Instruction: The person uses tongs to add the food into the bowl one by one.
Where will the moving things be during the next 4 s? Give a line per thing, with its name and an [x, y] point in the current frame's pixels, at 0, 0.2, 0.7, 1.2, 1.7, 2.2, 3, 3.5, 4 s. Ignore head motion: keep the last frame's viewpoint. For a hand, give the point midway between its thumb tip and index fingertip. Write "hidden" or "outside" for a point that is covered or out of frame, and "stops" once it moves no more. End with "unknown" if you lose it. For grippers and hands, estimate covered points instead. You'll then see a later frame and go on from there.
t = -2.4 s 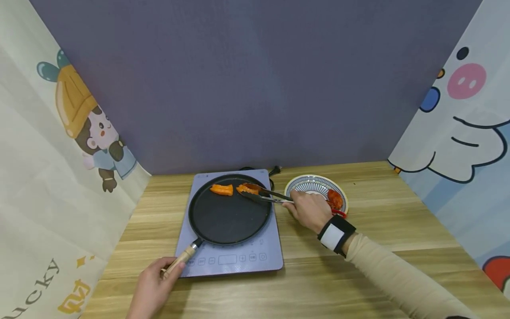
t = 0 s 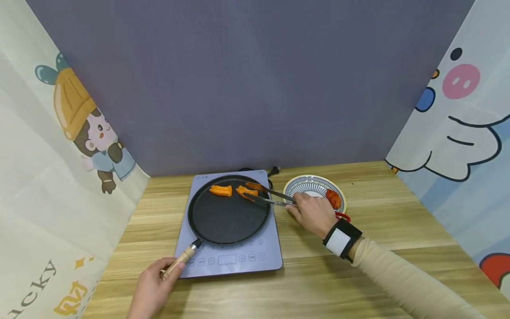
metal tongs with red handle: [283, 200] [284, 198] [293, 199] [302, 200] [309, 202] [315, 204] [332, 211] stops
right hand: [296, 208] [298, 207] [307, 207] [316, 209] [324, 213] [331, 213] [343, 220] stops

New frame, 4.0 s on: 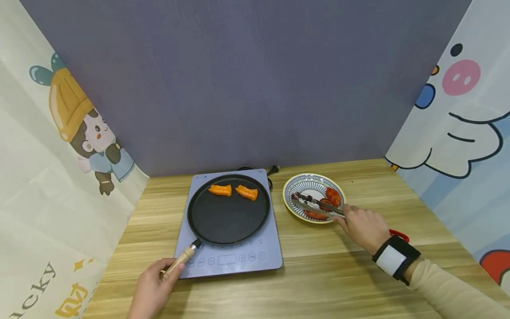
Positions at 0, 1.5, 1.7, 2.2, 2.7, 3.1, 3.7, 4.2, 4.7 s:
metal tongs with red handle: [335, 211] [333, 208] [333, 208] [331, 207] [331, 204] [332, 205] [327, 199] [314, 193] [300, 192]
dark red curved food piece: [299, 198] [302, 193] [301, 193] [301, 192] [300, 189] [300, 190] [292, 183] [276, 181] [262, 181]
right hand: [346, 221] [344, 215] [343, 215] [341, 215] [343, 213] [343, 213] [340, 208] [329, 204] [314, 200]

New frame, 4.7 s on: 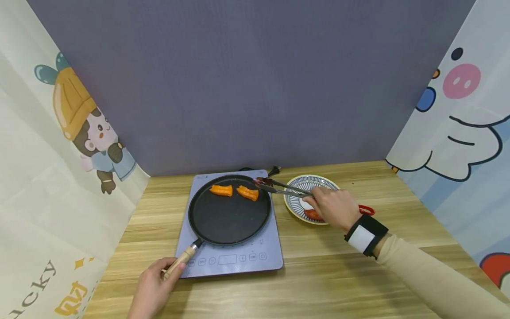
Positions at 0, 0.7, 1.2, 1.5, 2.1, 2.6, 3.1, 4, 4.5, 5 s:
metal tongs with red handle: [301, 193] [282, 194] [267, 196] [259, 199] [249, 203] [247, 205] [245, 205] [247, 205] [246, 205] [250, 204]
dark red curved food piece: [264, 182] [243, 185] [229, 189] [223, 192] [216, 198] [215, 200] stops
right hand: [315, 201] [295, 202] [279, 203] [271, 205] [258, 206] [256, 210] [254, 210] [257, 211] [255, 210] [260, 209]

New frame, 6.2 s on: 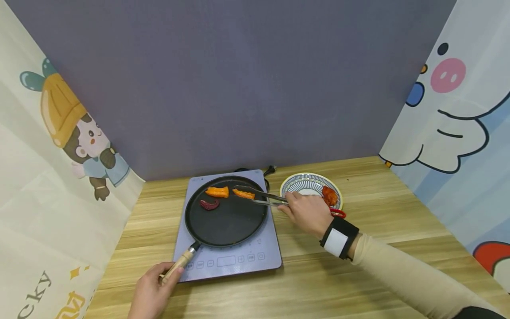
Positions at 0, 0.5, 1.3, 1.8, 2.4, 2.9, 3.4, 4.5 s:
metal tongs with red handle: [277, 200] [293, 198] [316, 200] [331, 202] [346, 204] [355, 205] [360, 204] [352, 202]
right hand: [288, 207] [305, 207] [330, 209] [345, 213] [358, 214] [368, 216] [373, 215] [364, 210]

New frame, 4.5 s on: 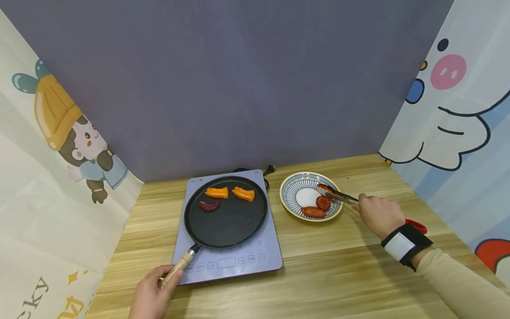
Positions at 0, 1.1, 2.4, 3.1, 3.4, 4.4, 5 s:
red-orange chicken wing: [327, 191] [324, 189] [322, 186] [320, 185] [320, 185] [319, 184] [313, 181]

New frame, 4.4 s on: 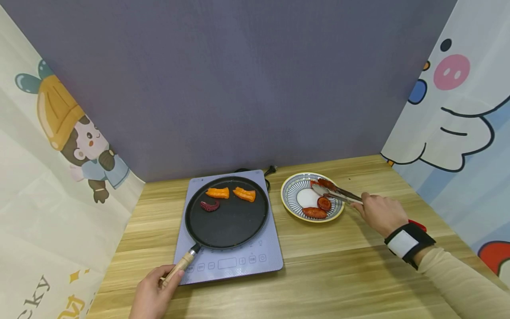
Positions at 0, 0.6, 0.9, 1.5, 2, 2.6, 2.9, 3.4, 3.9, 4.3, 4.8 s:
metal tongs with red handle: [354, 198] [350, 197] [346, 194] [334, 193] [319, 194] [304, 196] [295, 199] [283, 206] [283, 211] stops
red-orange chicken wing: [320, 185] [314, 182] [308, 179] [292, 179] [277, 182] [263, 187] [253, 190] [242, 198] [241, 205] stops
right hand: [365, 208] [361, 206] [358, 204] [346, 203] [331, 204] [316, 206] [306, 207] [293, 213] [293, 218] stops

